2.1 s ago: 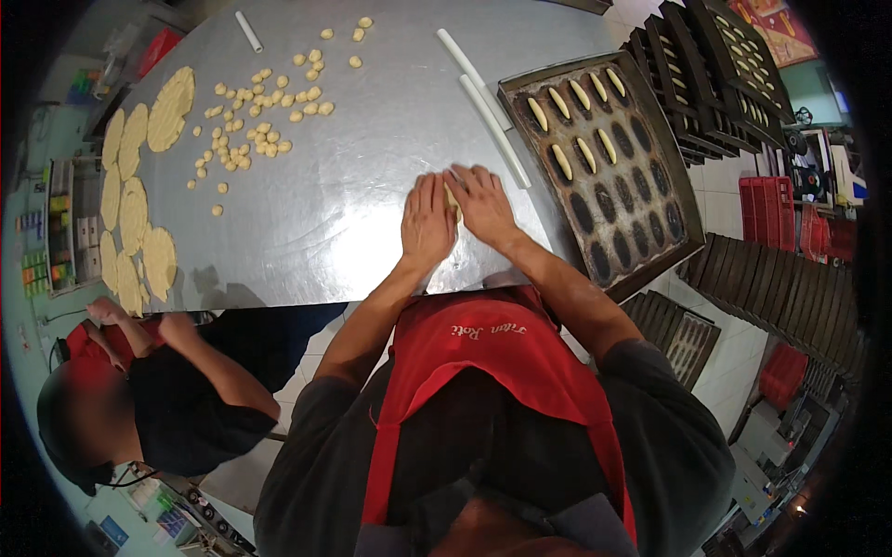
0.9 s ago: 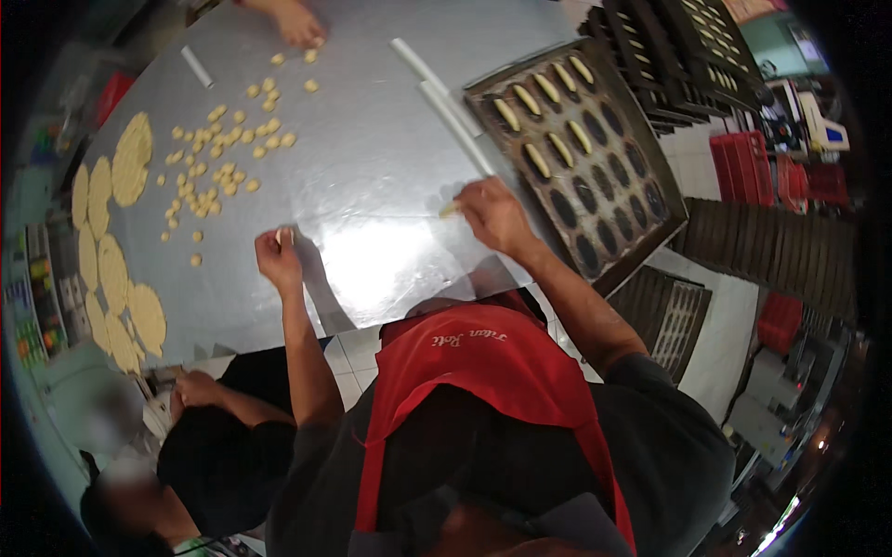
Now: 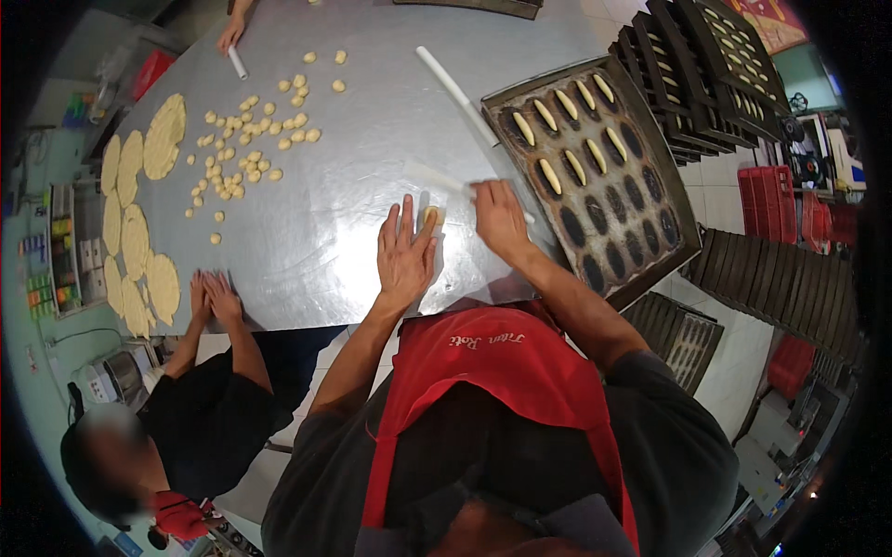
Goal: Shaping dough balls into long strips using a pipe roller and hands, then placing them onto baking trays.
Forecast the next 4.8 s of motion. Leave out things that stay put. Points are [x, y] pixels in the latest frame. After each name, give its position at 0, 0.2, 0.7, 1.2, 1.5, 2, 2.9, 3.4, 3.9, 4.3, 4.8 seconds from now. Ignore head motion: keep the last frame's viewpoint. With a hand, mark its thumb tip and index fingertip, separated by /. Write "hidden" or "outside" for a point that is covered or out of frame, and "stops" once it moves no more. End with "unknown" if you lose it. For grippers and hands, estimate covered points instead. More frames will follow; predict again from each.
white pipe roller: [467, 189] [434, 202] [470, 185] [487, 165] [487, 165] [487, 165] [482, 173] [431, 231] [469, 176] stops
dough piece: [432, 217] [426, 215] [430, 219] [416, 224] [424, 226] [439, 229] [629, 131] stops
dough piece: hidden hidden hidden hidden hidden [263, 227] [428, 219] [426, 217] [436, 232] hidden hidden
left hand: [430, 237]/[428, 206] [407, 194]/[388, 161] [433, 247]/[430, 223] [406, 240]/[399, 222] [266, 192]/[256, 199] [272, 218]/[264, 218] [432, 243]/[431, 224] [413, 218]/[398, 182] [435, 246]/[425, 219] [377, 239]/[371, 227] [248, 187]/[244, 201]
right hand: [470, 201]/[471, 185] [445, 210]/[436, 189] [463, 204]/[461, 183] [411, 215]/[412, 190] [403, 234]/[408, 191] [461, 224]/[459, 216] [479, 189]/[482, 170] [441, 231]/[445, 201] [449, 233]/[433, 211] [404, 229]/[400, 196] [401, 206]/[402, 172]

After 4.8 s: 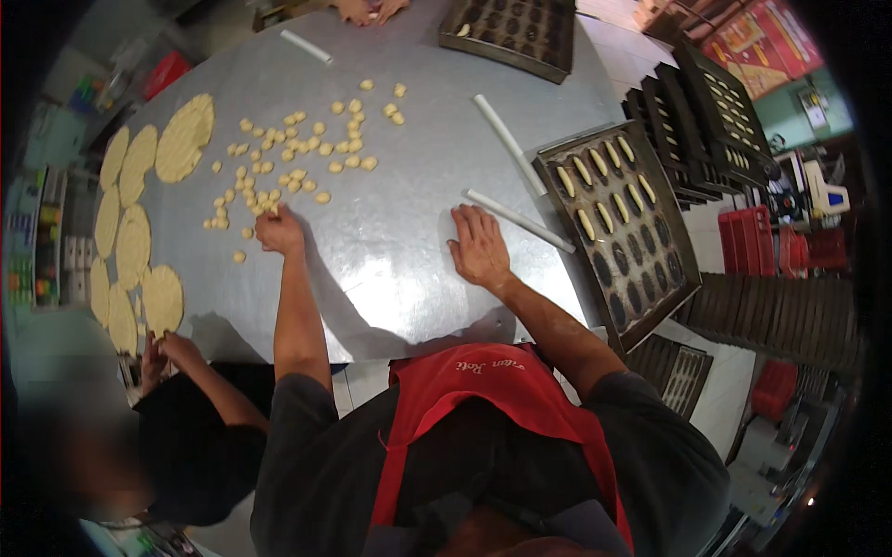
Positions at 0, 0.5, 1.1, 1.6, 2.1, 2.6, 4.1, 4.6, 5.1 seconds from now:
white pipe roller: [520, 220] [520, 220] [520, 220] [515, 241] [501, 283] [528, 221] [528, 221] [517, 269] [514, 249]
dough piece: hidden hidden [639, 254] [604, 267] stops
dough piece: [273, 210] [342, 270] [442, 272] [494, 266] [490, 265] [492, 273] [616, 255] stops
dough piece: hidden hidden hidden hidden hidden hidden [443, 267] [499, 266] [492, 268]
left hand: [283, 203]/[275, 217] [345, 266]/[336, 263] [441, 270]/[436, 262] [491, 288]/[497, 260] [480, 285]/[474, 250] [494, 307]/[489, 275] [428, 265]/[423, 253] [485, 278]/[484, 242] [493, 311]/[494, 282]
right hand: [453, 243]/[459, 210] [462, 276]/[468, 241] [614, 256]/[631, 245] [519, 251]/[520, 234] [507, 286]/[508, 262] [510, 290]/[498, 273] [618, 264]/[623, 255] [514, 264]/[512, 250] [514, 268]/[517, 252]

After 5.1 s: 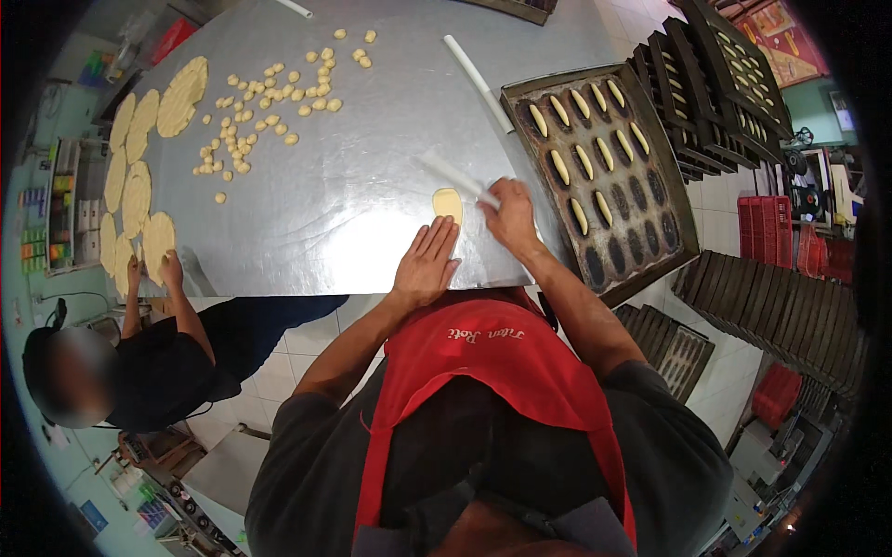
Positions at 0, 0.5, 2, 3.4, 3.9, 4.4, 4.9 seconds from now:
white pipe roller: [474, 188] [502, 147] stops
dough piece: [447, 206] [441, 218] [619, 198] stops
dough piece: hidden hidden [414, 206] [442, 219] [453, 211] [465, 203] [629, 181]
dough piece: hidden hidden hidden hidden hidden [324, 160] [384, 212]
left hand: [453, 254]/[454, 223] [442, 249]/[444, 223] [418, 213]/[412, 194] [439, 254]/[439, 228] [301, 114]/[294, 102] [326, 156]/[319, 148] [393, 214]/[388, 200]
right hand: [481, 211]/[485, 194] [459, 222]/[448, 204] [548, 190]/[561, 168] [456, 228]/[446, 211] [412, 202]/[417, 163] [486, 212]/[485, 199] [605, 191]/[611, 177]

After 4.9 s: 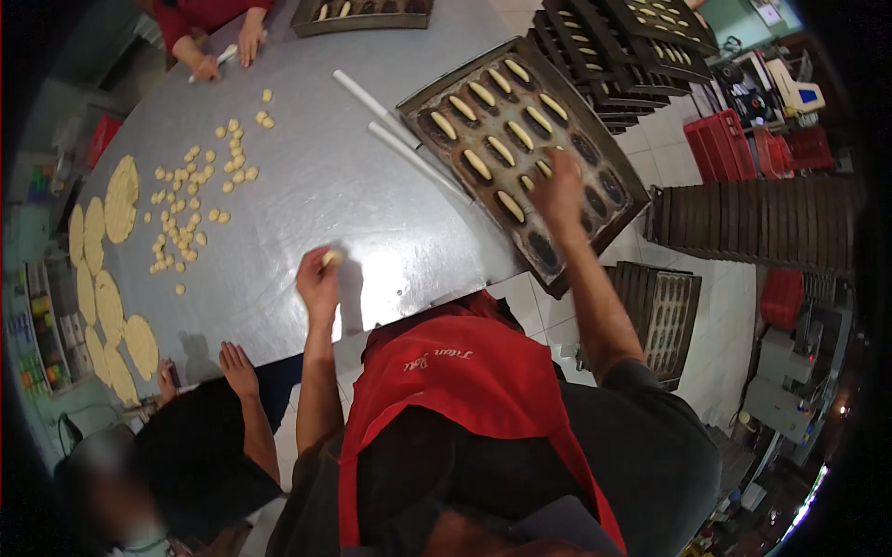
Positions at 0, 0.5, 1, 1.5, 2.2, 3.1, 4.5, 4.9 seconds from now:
white pipe roller: [420, 162] [393, 245] [402, 213] [411, 167] [411, 167] [414, 167] [413, 183] [413, 183]
dough piece: [330, 258] [377, 242] [375, 243] [377, 256] [377, 261] [588, 150] stops
dough piece: hidden hidden hidden hidden [228, 173] [381, 235] [376, 255] [389, 250]
left hand: [338, 257]/[330, 245] [377, 254]/[359, 218] [405, 289]/[391, 256] [399, 286]/[388, 262] [242, 168]/[231, 164] [377, 239]/[369, 223] [386, 274]/[381, 258] [223, 218]/[215, 217]
right hand: [537, 172]/[539, 156] [412, 244]/[398, 234] [419, 229]/[419, 209] [398, 249]/[399, 249] [385, 265]/[379, 245] [432, 194]/[431, 170] [384, 242]/[375, 225] [355, 248]/[348, 208]

